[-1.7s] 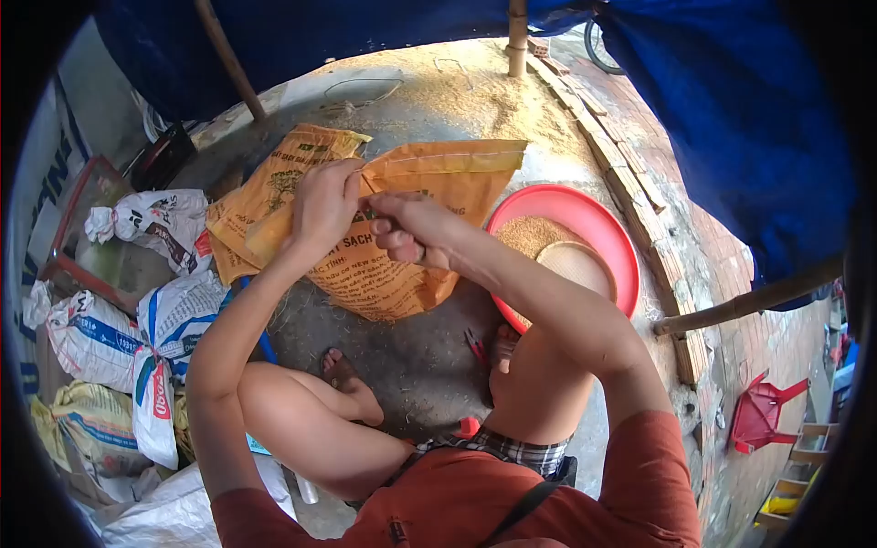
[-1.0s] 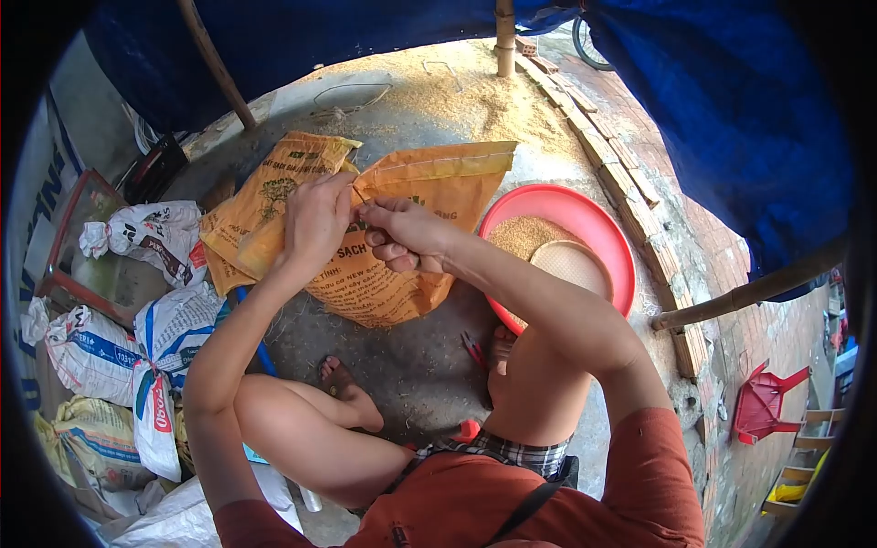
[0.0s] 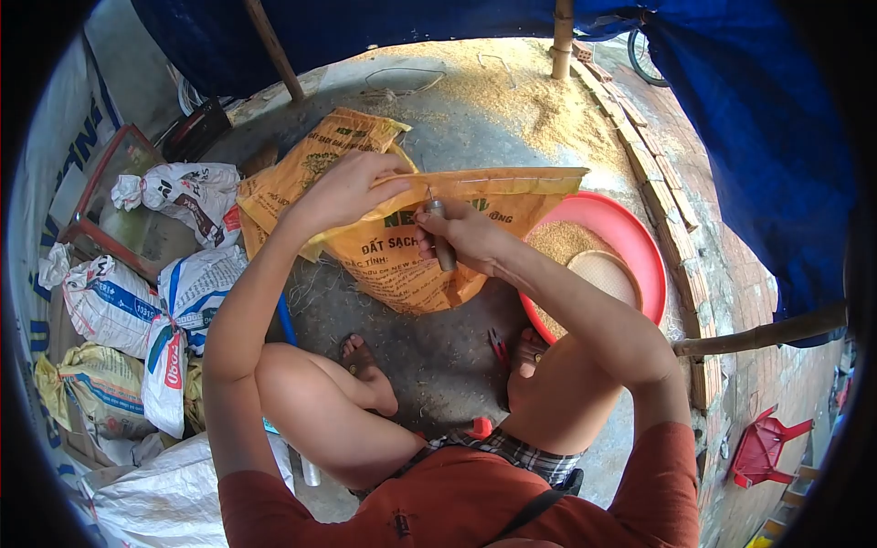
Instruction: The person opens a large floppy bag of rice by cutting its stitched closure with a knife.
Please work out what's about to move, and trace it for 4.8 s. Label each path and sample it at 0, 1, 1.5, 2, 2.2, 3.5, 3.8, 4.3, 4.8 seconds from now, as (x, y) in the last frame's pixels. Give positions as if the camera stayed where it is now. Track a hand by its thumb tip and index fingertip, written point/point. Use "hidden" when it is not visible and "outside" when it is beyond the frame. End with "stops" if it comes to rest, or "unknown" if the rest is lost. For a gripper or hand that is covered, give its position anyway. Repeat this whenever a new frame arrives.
wooden-handled knife (awl): (440, 236) (435, 246) (437, 242) (444, 244) (448, 242) (452, 232) (446, 224) (451, 219) (446, 212)
left hand: (407, 179)/(413, 158) (425, 126)/(426, 185) (404, 159)/(401, 158) (412, 157)/(405, 150) (418, 156)/(409, 150) (421, 190)/(410, 178) (422, 178)/(409, 166) (415, 163)/(406, 148) (427, 165)/(406, 149)
right hand: (418, 215)/(415, 222) (413, 238)/(412, 231) (417, 232)/(411, 227) (423, 234)/(414, 233) (427, 237)/(416, 235) (428, 210)/(423, 209) (424, 203)/(421, 203) (439, 193)/(427, 197) (446, 219)/(457, 207)

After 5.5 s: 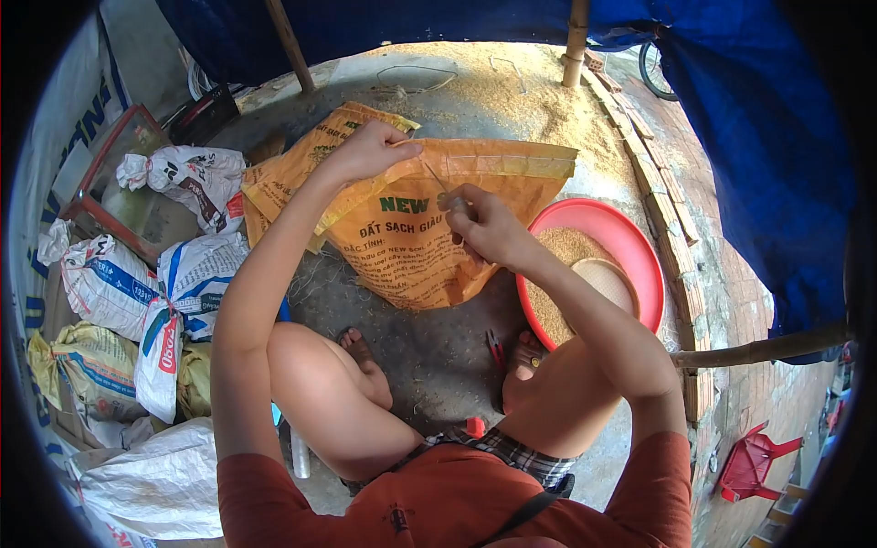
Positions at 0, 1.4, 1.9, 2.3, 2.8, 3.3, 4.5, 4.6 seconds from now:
wooden-handled knife (awl): (456, 205) (447, 200) (452, 213) (452, 223) (454, 230) (454, 230) (454, 211) (455, 211)
left hand: (419, 150)/(398, 163) (422, 156)/(416, 153) (429, 165)/(420, 165) (435, 155)/(424, 150) (414, 151)/(411, 144) (411, 162)/(404, 155) (434, 158)/(432, 152) (430, 160)/(428, 154)
right hand: (453, 214)/(446, 211) (439, 202)/(438, 199) (440, 192)/(434, 199) (436, 197)/(432, 202) (434, 212)/(429, 210) (432, 213)/(431, 207) (442, 219)/(439, 216) (442, 218)/(437, 215)

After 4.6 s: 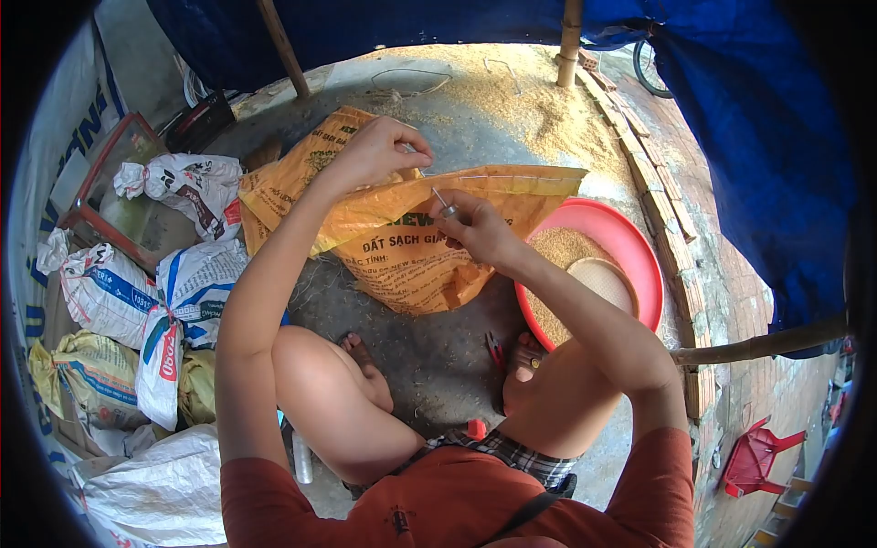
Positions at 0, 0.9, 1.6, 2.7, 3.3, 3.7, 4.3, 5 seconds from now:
wooden-handled knife (awl): (451, 215) (451, 209) (458, 223) (451, 225) (460, 227) (470, 230) (480, 222) (483, 223)
left hand: (425, 164)/(423, 159) (399, 161)/(392, 160) (406, 165)/(407, 166) (417, 158)/(411, 152) (423, 162)/(418, 157) (426, 165)/(423, 159) (424, 159)/(414, 157) (426, 174)/(421, 161)
right hand: (438, 222)/(434, 219) (441, 219)/(435, 213) (437, 214)/(429, 210) (434, 212)/(430, 172) (442, 188)/(436, 168) (449, 185)/(429, 170) (454, 177)/(433, 166) (455, 182)/(437, 171)

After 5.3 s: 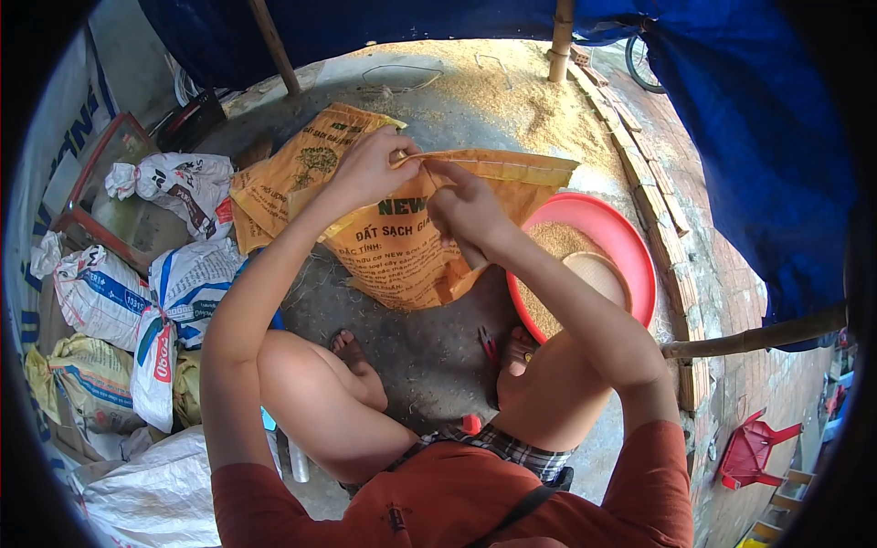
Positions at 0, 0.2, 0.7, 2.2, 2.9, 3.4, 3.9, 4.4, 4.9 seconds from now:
wooden-handled knife (awl): (458, 229) (452, 226) (470, 222) (443, 177) (447, 169) (440, 174) (467, 178) (467, 163) (460, 174)
left hand: (415, 167)/(409, 159) (409, 162)/(404, 151) (400, 162)/(393, 170) (408, 166)/(402, 166) (410, 161)/(398, 172) (406, 161)/(399, 162) (404, 153)/(397, 142) (423, 162)/(422, 151) (410, 153)/(410, 153)
right hand: (435, 195)/(423, 174) (438, 191)/(428, 157) (454, 185)/(435, 159) (428, 181)/(434, 171) (437, 173)/(445, 154) (424, 181)/(433, 160) (439, 160)/(445, 159) (442, 156)/(447, 148) (441, 181)/(449, 172)

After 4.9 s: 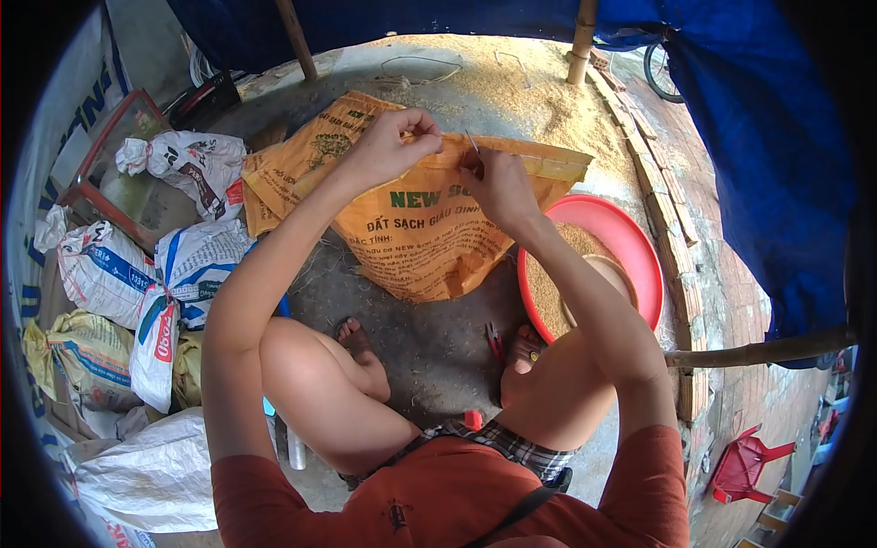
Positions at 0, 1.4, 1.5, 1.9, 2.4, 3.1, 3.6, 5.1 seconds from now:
wooden-handled knife (awl): (482, 167) (485, 199) (488, 201) (494, 200) (493, 205) (490, 205) (498, 171) (503, 162)
left hand: (436, 142)/(435, 142) (440, 137)/(440, 140) (448, 146)/(448, 148) (449, 156)/(458, 143) (455, 163)/(445, 150) (438, 153)/(439, 147) (417, 124)/(422, 133) (402, 132)/(382, 145)
right hand: (463, 172)/(472, 165) (446, 160)/(451, 179) (457, 150)/(458, 169) (474, 144)/(470, 152) (469, 155)/(464, 163) (457, 151)/(459, 162) (473, 150)/(477, 138) (479, 151)/(479, 150)

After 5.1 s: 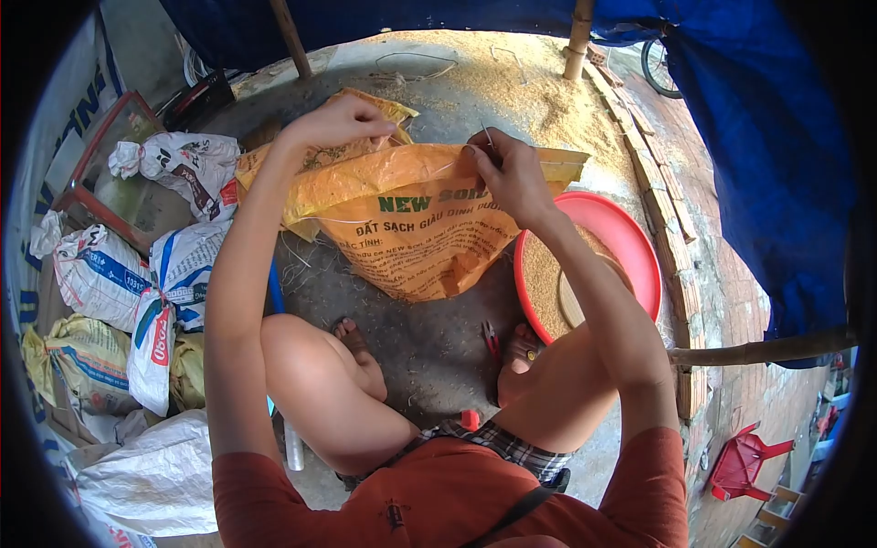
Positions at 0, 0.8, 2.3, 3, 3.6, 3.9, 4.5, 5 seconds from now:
wooden-handled knife (awl): (497, 162) (499, 163) (497, 160) (537, 147) (542, 151) (541, 150) (550, 149) (463, 173)
left hand: (393, 131)/(374, 144) (419, 171)/(410, 152) (395, 156)/(385, 156) (388, 126)/(374, 113) (345, 119)/(310, 131) (339, 123)/(305, 137) (277, 106)/(273, 126) (402, 147)/(393, 125)
right hand: (472, 150)/(473, 149) (473, 143)/(472, 144) (470, 143)/(474, 147) (510, 152)/(522, 128) (517, 152)/(523, 148) (514, 151)/(520, 150) (524, 150)/(530, 145) (454, 179)/(456, 147)

